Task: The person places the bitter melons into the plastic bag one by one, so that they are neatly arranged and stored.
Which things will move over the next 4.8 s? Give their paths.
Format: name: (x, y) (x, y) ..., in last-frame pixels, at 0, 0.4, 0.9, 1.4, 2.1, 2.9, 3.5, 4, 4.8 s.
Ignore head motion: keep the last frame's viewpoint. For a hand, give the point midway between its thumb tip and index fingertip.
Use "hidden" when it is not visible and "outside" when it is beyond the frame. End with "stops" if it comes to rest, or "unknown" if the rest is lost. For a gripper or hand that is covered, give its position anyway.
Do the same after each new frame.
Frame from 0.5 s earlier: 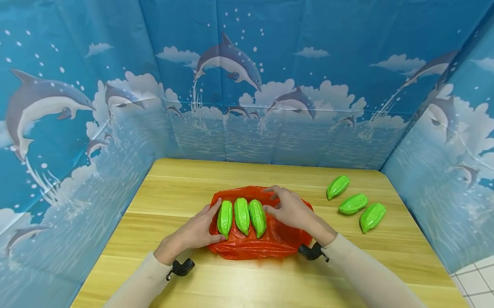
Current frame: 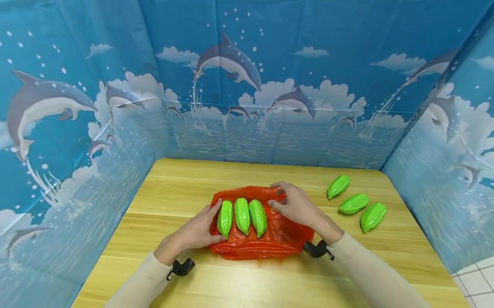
green bitter melon: (338, 187) (338, 187) (338, 187) (338, 187) (338, 187) (338, 187) (336, 186) (336, 188) (326, 194)
right hand: (276, 195) (281, 191) (288, 185) (297, 182) (318, 177) (334, 176) (339, 177) (338, 181) (325, 188)

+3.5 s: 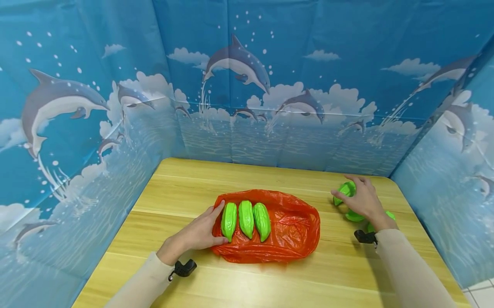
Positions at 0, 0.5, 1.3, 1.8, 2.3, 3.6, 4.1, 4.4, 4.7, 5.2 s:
green bitter melon: (344, 192) (344, 193) (333, 199) (331, 201) (331, 201) (330, 201) (330, 200) (331, 199) (329, 198) (327, 197)
right hand: (347, 183) (346, 186) (332, 193) (329, 195) (329, 195) (328, 194) stops

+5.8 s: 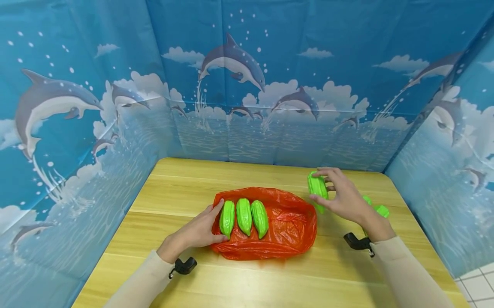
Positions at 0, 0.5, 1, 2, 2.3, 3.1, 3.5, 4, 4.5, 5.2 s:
green bitter melon: (318, 191) (311, 195) (303, 201) (292, 206) (290, 207) (287, 212) (285, 215) (279, 221) (279, 218) (279, 223)
right hand: (319, 186) (312, 190) (303, 195) (293, 198) (292, 200) (288, 204) (285, 207) (279, 215) (279, 210) (284, 205)

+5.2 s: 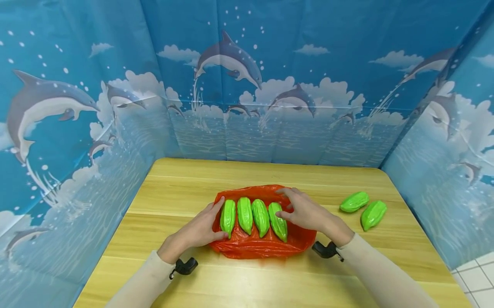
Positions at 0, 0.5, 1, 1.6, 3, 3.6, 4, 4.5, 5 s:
green bitter melon: (354, 202) (354, 202) (354, 202) (354, 202) (354, 202) (354, 200) (349, 201) (339, 203) (336, 205)
right hand: (283, 203) (293, 198) (304, 191) (314, 186) (351, 191) (357, 194) (351, 197) (343, 199) (337, 201)

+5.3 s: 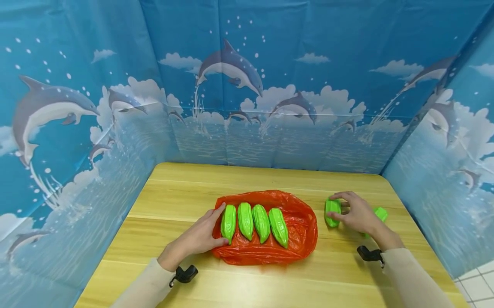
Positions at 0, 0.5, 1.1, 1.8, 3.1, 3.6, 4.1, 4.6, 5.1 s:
green bitter melon: (333, 212) (329, 215) (328, 217) (328, 216) (321, 208) (317, 204) (305, 203) (294, 207) (283, 208)
right hand: (335, 208) (331, 209) (330, 211) (330, 209) (323, 202) (318, 198) (307, 197) (296, 201) (285, 203)

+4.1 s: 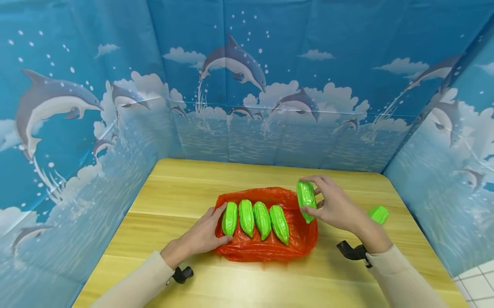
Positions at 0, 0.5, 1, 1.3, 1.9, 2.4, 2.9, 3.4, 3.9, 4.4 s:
green bitter melon: (306, 200) (295, 204) (284, 205) (279, 205) (270, 208) (262, 213) (259, 214) (256, 215) stops
right hand: (309, 195) (297, 199) (286, 200) (281, 200) (272, 202) (265, 205) (261, 207) (257, 208) (259, 211) (262, 209)

